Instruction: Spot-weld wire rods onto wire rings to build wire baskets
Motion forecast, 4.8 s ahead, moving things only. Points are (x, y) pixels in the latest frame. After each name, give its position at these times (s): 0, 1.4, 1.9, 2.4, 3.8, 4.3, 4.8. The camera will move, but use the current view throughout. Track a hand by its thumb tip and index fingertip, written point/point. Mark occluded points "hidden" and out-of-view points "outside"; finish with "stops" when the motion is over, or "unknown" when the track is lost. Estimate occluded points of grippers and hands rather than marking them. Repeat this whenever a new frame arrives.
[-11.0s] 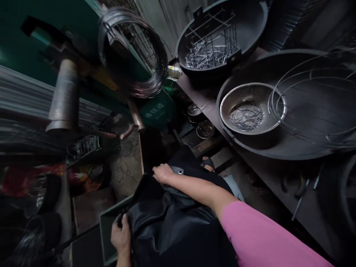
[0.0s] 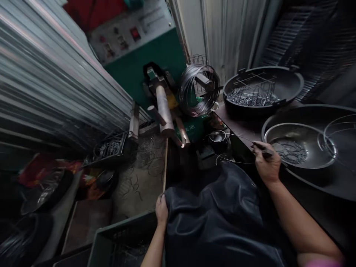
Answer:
oval wire basket: hidden hidden hidden hidden (190, 203) (197, 194) (199, 192)
flat dark metal bar: (264, 151) (261, 104) (252, 116) (354, 169) (220, 162) (233, 169) (234, 167)
thin wire ring: (236, 148) (224, 113) hidden hidden hidden hidden hidden
left hand: (162, 196)/(165, 193) (170, 207)/(170, 199) (170, 202)/(171, 198) unknown
right hand: (254, 145)/(253, 141) (253, 90)/(257, 99) (244, 117)/(243, 114) (354, 172)/(346, 168) (212, 153)/(212, 155) (228, 168)/(229, 167) (226, 169)/(229, 166)

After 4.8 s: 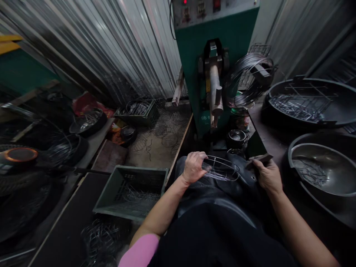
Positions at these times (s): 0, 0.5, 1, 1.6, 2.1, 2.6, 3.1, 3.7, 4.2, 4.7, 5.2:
oval wire basket: (220, 168) (216, 170) (209, 161) (217, 140) (218, 136) (216, 136) (223, 136) (213, 136) (216, 136) (212, 138) (211, 137)
flat dark metal bar: (260, 161) (233, 166) (227, 154) (227, 134) (228, 126) (249, 136) (237, 135) (233, 126) (243, 133) (228, 132) (226, 128)
left hand: (210, 167)/(208, 159) (207, 169)/(205, 161) (202, 163)/(198, 155) (211, 140)/(209, 132) (211, 134)/(210, 125) (224, 148)/(216, 139) (225, 139)/(220, 140) (217, 135)/(212, 135) (210, 134)/(206, 136) (206, 134)/(202, 137) (206, 132)/(202, 135)
right hand: (252, 159)/(254, 159) (225, 168)/(226, 164) (217, 158)/(219, 154) (219, 135)/(222, 133) (220, 128)/(222, 127) (244, 133)/(244, 132) (230, 136)/(231, 133) (226, 127)/(227, 127) (238, 133)/(239, 130) (221, 132)/(223, 129) (221, 129)/(224, 125)

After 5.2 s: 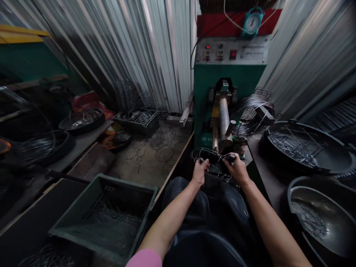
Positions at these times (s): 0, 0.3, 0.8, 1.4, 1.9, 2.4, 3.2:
oval wire basket: (213, 165) (213, 163) (219, 165) (220, 164) (219, 169) (214, 166) (216, 164)
flat dark metal bar: (230, 159) (227, 155) (245, 171) (249, 194) (245, 172) (233, 162) (246, 164)
left hand: (209, 160)/(203, 160) (208, 157)/(204, 160) (226, 176)/(209, 161) (225, 169)/(214, 161) (214, 168)/(207, 167) (210, 165)/(204, 166) (216, 166)/(203, 158)
right hand: (224, 159)/(227, 155) (221, 156)/(225, 152) (240, 170)/(243, 165) (248, 193)/(250, 190) (239, 172)/(239, 168) (226, 164)/(227, 161) (241, 162)/(242, 159)

